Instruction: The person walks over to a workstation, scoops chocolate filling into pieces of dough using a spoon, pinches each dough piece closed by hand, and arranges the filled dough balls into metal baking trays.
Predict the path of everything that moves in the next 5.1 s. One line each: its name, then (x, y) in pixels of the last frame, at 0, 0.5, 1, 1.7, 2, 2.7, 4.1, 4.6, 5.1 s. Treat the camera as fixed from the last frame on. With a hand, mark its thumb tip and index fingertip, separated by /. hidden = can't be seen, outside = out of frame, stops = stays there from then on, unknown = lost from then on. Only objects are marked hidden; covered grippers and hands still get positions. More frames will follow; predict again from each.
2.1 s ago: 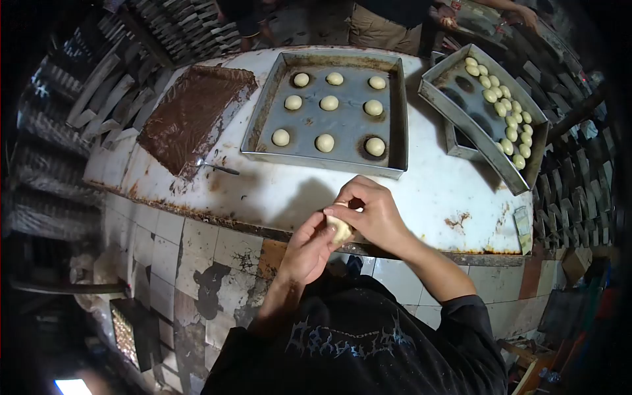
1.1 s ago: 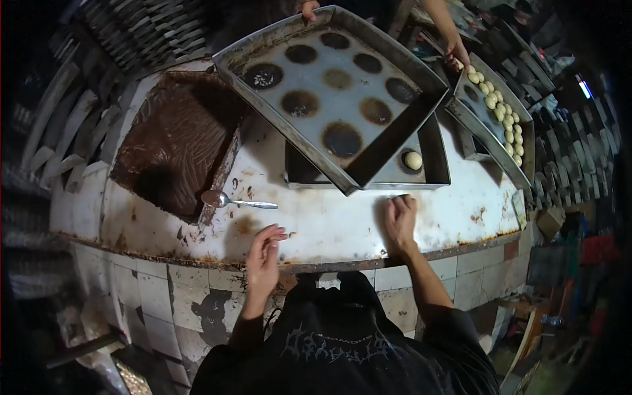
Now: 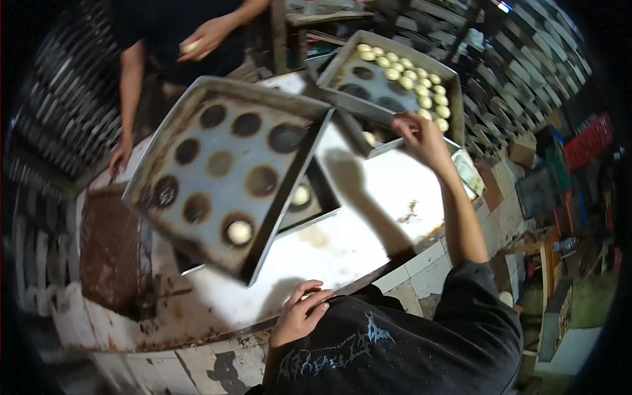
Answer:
metal spoon: (168, 294) (168, 294) (168, 294) (168, 294) (156, 301) hidden (167, 302) stops
pale dough ball: hidden (425, 84) (279, 370) (209, 388) (172, 344) (144, 328) outside (293, 325) (278, 273)
left hand: (326, 303)/(329, 289) (370, 263)/(372, 242) (324, 387)/(317, 373) (192, 381)/(188, 368) (172, 343)/(165, 336) (129, 330)/(131, 325) outside/(225, 388) (300, 328)/(285, 324) (317, 284)/(318, 279)
right hand: (396, 122)/(396, 117) (436, 78)/(429, 69) (266, 373)/(263, 368) (173, 382)/(167, 376) (146, 312)/(136, 309) (129, 321)/(123, 313) outside (335, 348)/(313, 348) (342, 262)/(339, 259)

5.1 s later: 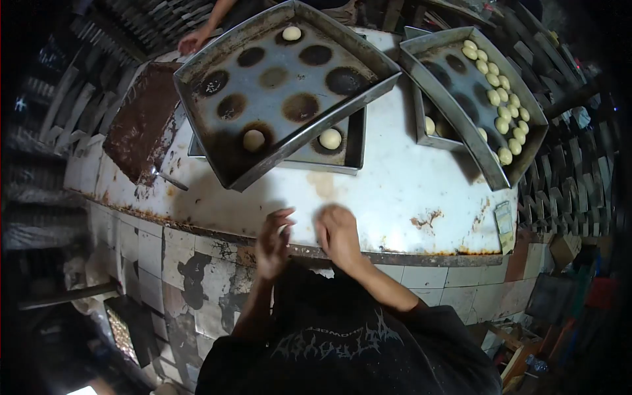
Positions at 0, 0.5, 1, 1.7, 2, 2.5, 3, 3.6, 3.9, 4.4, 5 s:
metal spoon: (166, 178) (166, 178) (166, 178) (166, 178) (166, 178) (166, 178) (166, 178) (135, 150) (124, 153) (105, 159) (165, 168)
pale dough ball: (261, 192) (278, 140) (296, 97) (320, 110) stops
pale dough ball: hidden hidden hidden hidden hidden (213, 259) (154, 273) (151, 191) (126, 199) (118, 169) (111, 191)
left hand: (290, 225)/(295, 221) (265, 244)/(269, 238) (227, 245)/(232, 244) (316, 145)/(309, 135) (330, 149)/(329, 133) (205, 269)/(223, 257) (138, 284)/(137, 264) (136, 204)/(137, 185) (108, 197)/(117, 188) (100, 169)/(110, 160) (94, 198)/(99, 183)
right hand: (329, 221)/(328, 217) (327, 233)/(328, 222) (281, 98)/(291, 89) (502, 123)/(499, 114) (482, 135)/(478, 118) (229, 301)/(215, 294) (142, 215)/(142, 189) (125, 152)/(127, 150) (136, 139)/(138, 139) (89, 157)/(86, 154) (155, 172)/(153, 168)

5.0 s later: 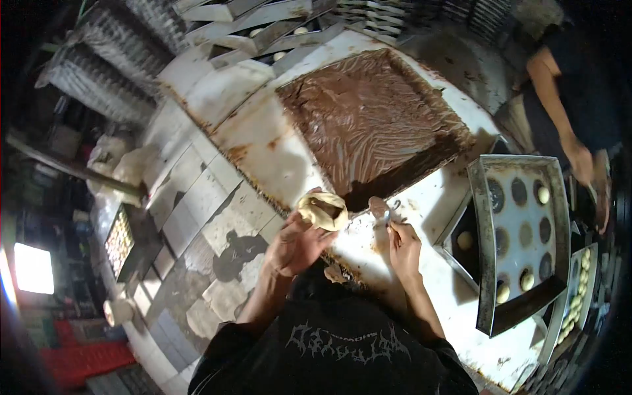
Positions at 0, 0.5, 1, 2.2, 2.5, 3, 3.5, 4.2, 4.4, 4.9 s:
metal spoon: (387, 218) (389, 227) (389, 227) (389, 227) (389, 227) (389, 227) (389, 227) (389, 227) (389, 227) (371, 233)
pale dough ball: (323, 210) (344, 307) (402, 367) (480, 372) (493, 371) (547, 267) stops
pale dough ball: hidden hidden hidden hidden hidden hidden hidden hidden (355, 370) (331, 287)
left hand: (306, 217)/(319, 190) (340, 301)/(354, 295) (404, 376)/(419, 360) (471, 364)/(489, 355) (448, 348)/(459, 342) (469, 354)/(476, 348) (505, 362)/(510, 353) (389, 382)/(406, 374) (335, 364)/(355, 353) (337, 287)/(343, 275)
right hand: (391, 228)/(391, 221) (345, 332)/(346, 322) (412, 389)/(420, 386) (470, 360)/(474, 358) (507, 364)/(506, 359) (569, 257)/(562, 259) (575, 298)/(581, 286) outside (354, 368)/(359, 357) (376, 247)/(370, 245)

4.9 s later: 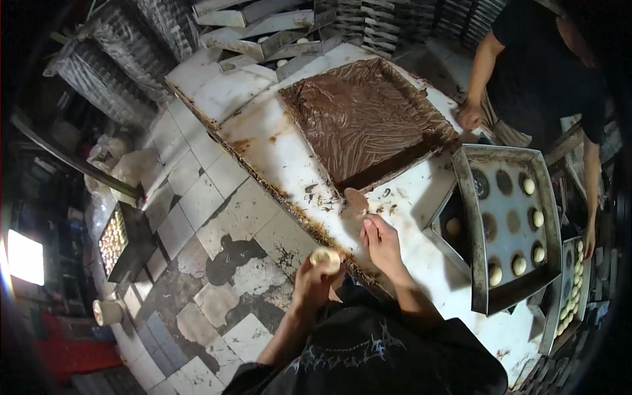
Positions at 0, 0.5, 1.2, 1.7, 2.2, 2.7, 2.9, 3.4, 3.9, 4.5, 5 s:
metal spoon: (362, 211) (326, 215) (336, 205) (343, 198) (374, 209) (380, 214) stops
pale dough ball: (325, 261) (308, 211) (298, 194) (304, 183) (325, 242) (314, 317) (332, 342) (410, 338) (478, 331) (503, 317) (529, 299)
left hand: (331, 259)/(337, 250) (288, 170)/(311, 182) (266, 166)/(293, 163) (265, 161)/(289, 153) (310, 235)/(329, 219) (301, 319)/(308, 317) (318, 350)/(328, 344) (416, 364)/(422, 347) (487, 341)/(502, 328) (451, 342)/(462, 336) (427, 331)/(439, 323)
right hand: (367, 218)/(362, 217) (321, 194)/(334, 199) (346, 176)/(348, 174) (339, 186)/(324, 167) (369, 216)/(364, 213) (308, 352)/(302, 346) (323, 368)/(320, 364) (422, 378)/(428, 374) (505, 347)/(508, 341) (502, 325)/(502, 325) (537, 305)/(548, 290)

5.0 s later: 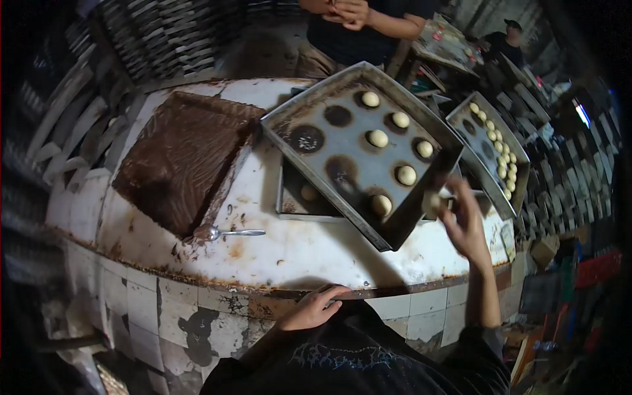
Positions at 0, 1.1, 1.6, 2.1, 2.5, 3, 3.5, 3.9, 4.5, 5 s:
metal spoon: (231, 233) (231, 233) (231, 233) (231, 233) (231, 233) (221, 233) (188, 171) (189, 196) (193, 233) (231, 227)
pale dough ball: (433, 202) (341, 168) stops
pale dough ball: hidden hidden (468, 234) (357, 302) (266, 336) (233, 287) (203, 258) (177, 264) (147, 252) (212, 322)
left hand: (342, 302)/(349, 287) (443, 269)/(444, 260) (446, 273)/(453, 264) (343, 363)/(343, 343) (267, 333)/(269, 317) (237, 291)/(232, 277) (183, 267)/(194, 246) (156, 264)/(167, 251) (117, 273)/(127, 243) (199, 344)/(191, 312)
right hand: (437, 208)/(439, 187) (503, 187)/(503, 184) (476, 240)/(479, 235) (347, 382)/(342, 369) (273, 265)/(279, 240) (240, 239)/(240, 230) (187, 188)/(185, 179) (192, 206)/(197, 205) (193, 229)/(187, 225) (203, 292)/(210, 295)

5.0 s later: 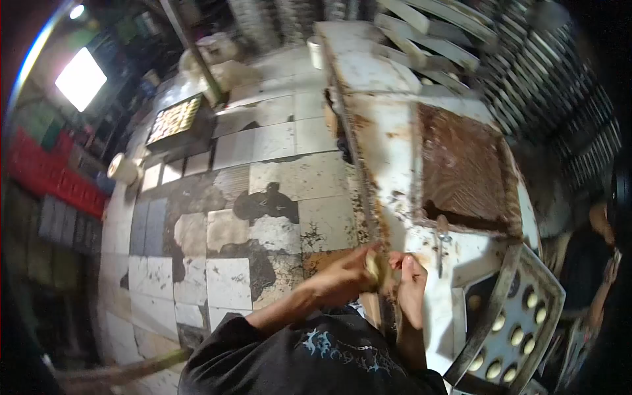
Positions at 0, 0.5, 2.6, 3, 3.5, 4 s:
pale dough ball: (372, 267) (314, 339) hidden outside outside hidden
left hand: (364, 269)/(378, 245) (304, 346)/(321, 338) (428, 378)/(434, 377) (431, 366)/(437, 364) (418, 376)/(427, 371) outside
right hand: (409, 256)/(399, 259) (308, 346)/(310, 340) outside outside outside outside

